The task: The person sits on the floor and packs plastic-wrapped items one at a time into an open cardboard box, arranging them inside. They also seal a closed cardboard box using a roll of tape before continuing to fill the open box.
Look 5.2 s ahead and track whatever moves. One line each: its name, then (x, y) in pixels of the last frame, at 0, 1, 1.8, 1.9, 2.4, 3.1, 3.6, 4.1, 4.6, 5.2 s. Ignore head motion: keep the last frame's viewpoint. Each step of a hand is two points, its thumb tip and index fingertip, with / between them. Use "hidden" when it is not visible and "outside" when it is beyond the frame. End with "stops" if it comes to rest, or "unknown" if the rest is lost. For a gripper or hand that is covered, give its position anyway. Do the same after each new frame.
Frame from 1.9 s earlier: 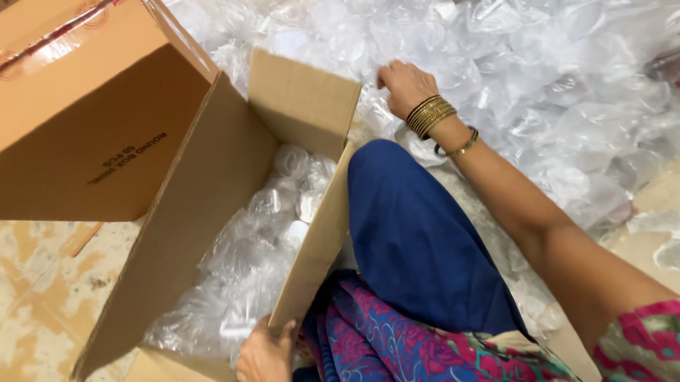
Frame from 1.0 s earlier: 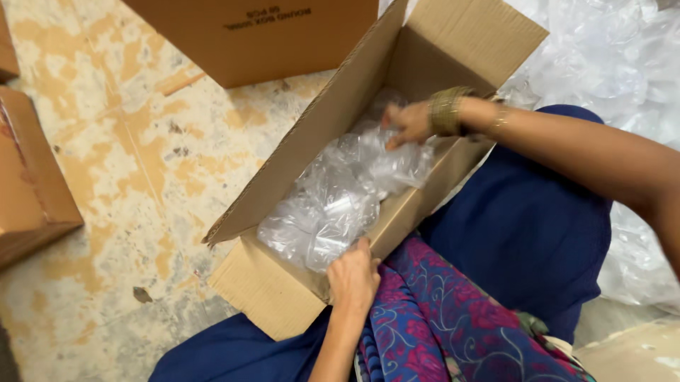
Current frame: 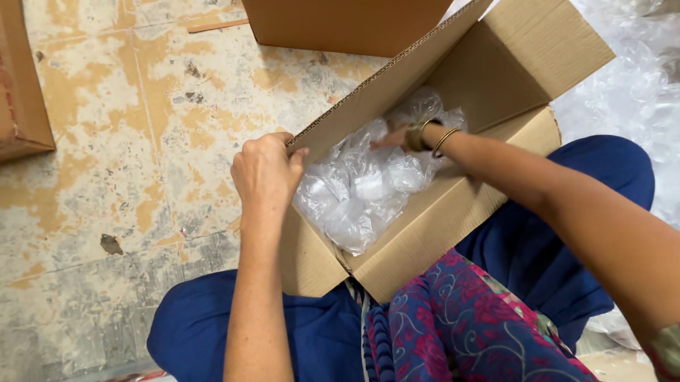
left hand: (303, 149)/(292, 141) (302, 147)/(291, 137) (302, 145)/(287, 132) (302, 145)/(289, 133) (304, 146)/(290, 131) (320, 214)/(334, 189) (325, 202)/(329, 182) (347, 218)/(339, 173) (317, 145)/(291, 126) (310, 142)/(290, 133)
right hand: (361, 149)/(381, 138) (385, 186)/(350, 165) (344, 179)/(339, 142) (330, 203)/(315, 167) (333, 216)/(313, 172) (354, 157)/(374, 114) (334, 176)/(349, 150) (337, 177)/(330, 190) (375, 134)/(379, 110) (363, 192)/(359, 158)

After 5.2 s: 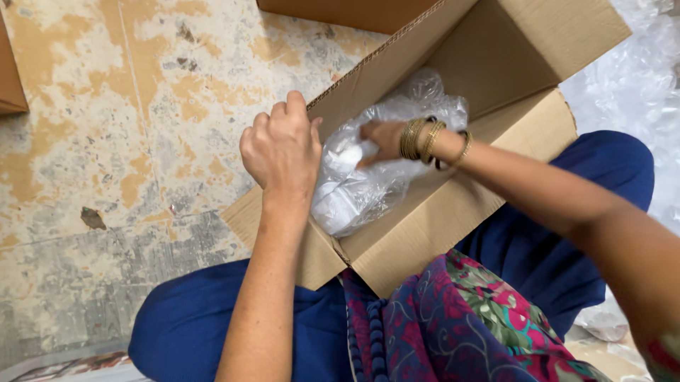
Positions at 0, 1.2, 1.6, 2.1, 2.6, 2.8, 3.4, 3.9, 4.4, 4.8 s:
right hand: (363, 178)/(360, 143) (373, 183)/(365, 167) (411, 142)/(415, 139) (393, 164)/(390, 131) (419, 152)/(397, 107) (468, 136)/(448, 92) (443, 109)/(448, 106) (353, 173)/(357, 165) (344, 148)/(353, 137) (345, 138)/(356, 132)

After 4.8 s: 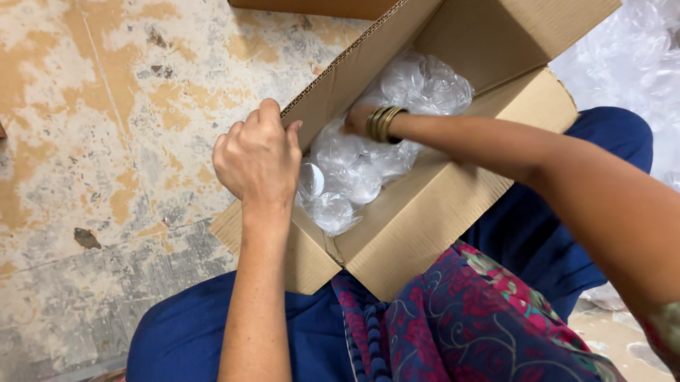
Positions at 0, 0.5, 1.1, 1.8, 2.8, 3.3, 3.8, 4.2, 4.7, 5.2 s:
open cardboard box: (404, 133) (405, 135) (399, 120) (413, 74) (375, 121) (378, 122) (381, 122) (379, 124) (380, 123) (382, 119)
plastic-wrapped round container: hidden hidden hidden (574, 177) (474, 56) (409, 55) (430, 46) (435, 43) (423, 48) (415, 52)
left hand: (296, 128)/(274, 127) (294, 126)/(273, 125) (290, 118)/(264, 81) (385, 209)/(372, 185) (401, 205)/(387, 187) (405, 204)/(394, 194) (404, 206)/(398, 199) (407, 205)/(402, 198) stops
right hand: (328, 133)/(339, 126) (391, 104)/(405, 83) (476, 142)/(474, 104) (540, 182)/(565, 173) (492, 69)/(499, 24) (400, 100)/(407, 20) (403, 55)/outside (409, 37)/(392, 4) (414, 46)/(394, 15) (416, 25)/(409, 17)

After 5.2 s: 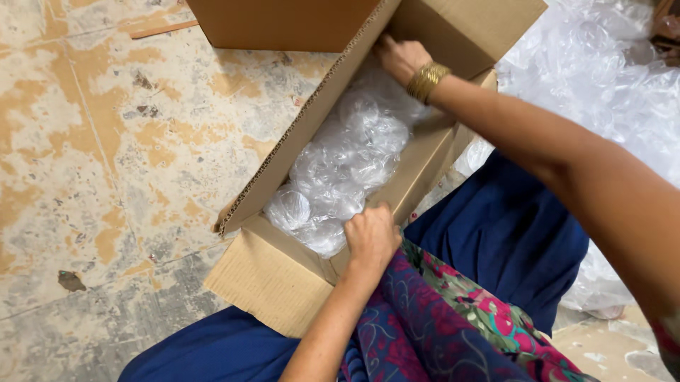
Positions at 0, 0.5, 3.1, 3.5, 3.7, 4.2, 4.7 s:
open cardboard box: (359, 149) (356, 152) (369, 89) stops
clear round plastic container: hidden hidden (605, 289) (460, 175) (405, 201) (279, 260) (109, 340)
plastic-wrapped container with white lid: hidden hidden (468, 219) (475, 209) (439, 210) (474, 227) (474, 227)
left hand: (395, 226)/(383, 219) (396, 230)/(384, 221) (392, 186)/(392, 163) (479, 174)/(453, 125) unknown
right hand: (386, 59)/(379, 53) (389, 86)/(367, 57) (611, 285)/(616, 291) (478, 220)/(483, 194) (454, 228)/(453, 212) (400, 221)/(406, 213) (554, 172)/(527, 146)

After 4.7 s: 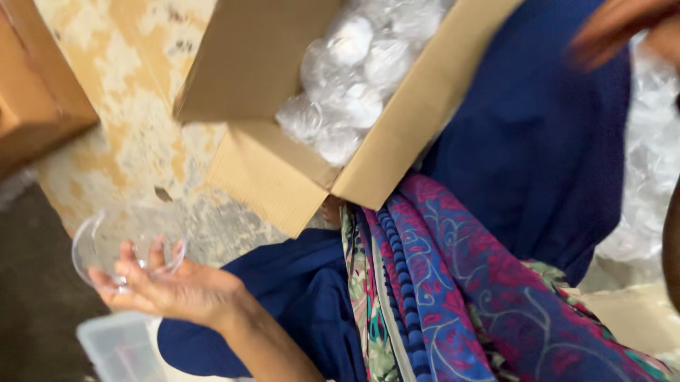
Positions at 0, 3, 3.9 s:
clear round plastic container: (130, 247) (224, 100) (276, 124)
plastic-wrapped container with white lid: (529, 157) (529, 157) (377, 6)
left hand: (118, 268)/(93, 271) (206, 84)/(154, 83) (269, 125)/(237, 86)
right hand: (589, 74)/(551, 35) (508, 191)/(505, 154) (383, 13)/outside

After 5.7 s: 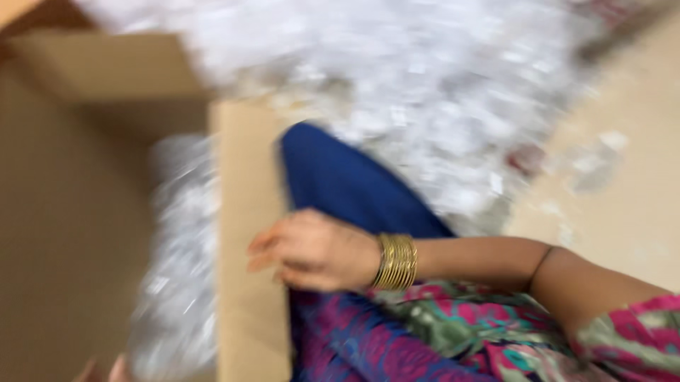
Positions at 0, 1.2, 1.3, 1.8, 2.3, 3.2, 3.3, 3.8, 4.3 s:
plastic-wrapped round container: hidden (488, 158) (486, 161) (325, 180) (239, 251) (175, 296) (178, 275) (270, 247) (187, 283)
right hand: (291, 272)/(271, 255) (479, 158)/(493, 155) (483, 155)/(501, 155) (381, 186)/(388, 153) (360, 206)/(349, 167) (422, 231)/(398, 222) (425, 232)/(404, 211) (375, 194)/(370, 160) (414, 140)/(432, 102)

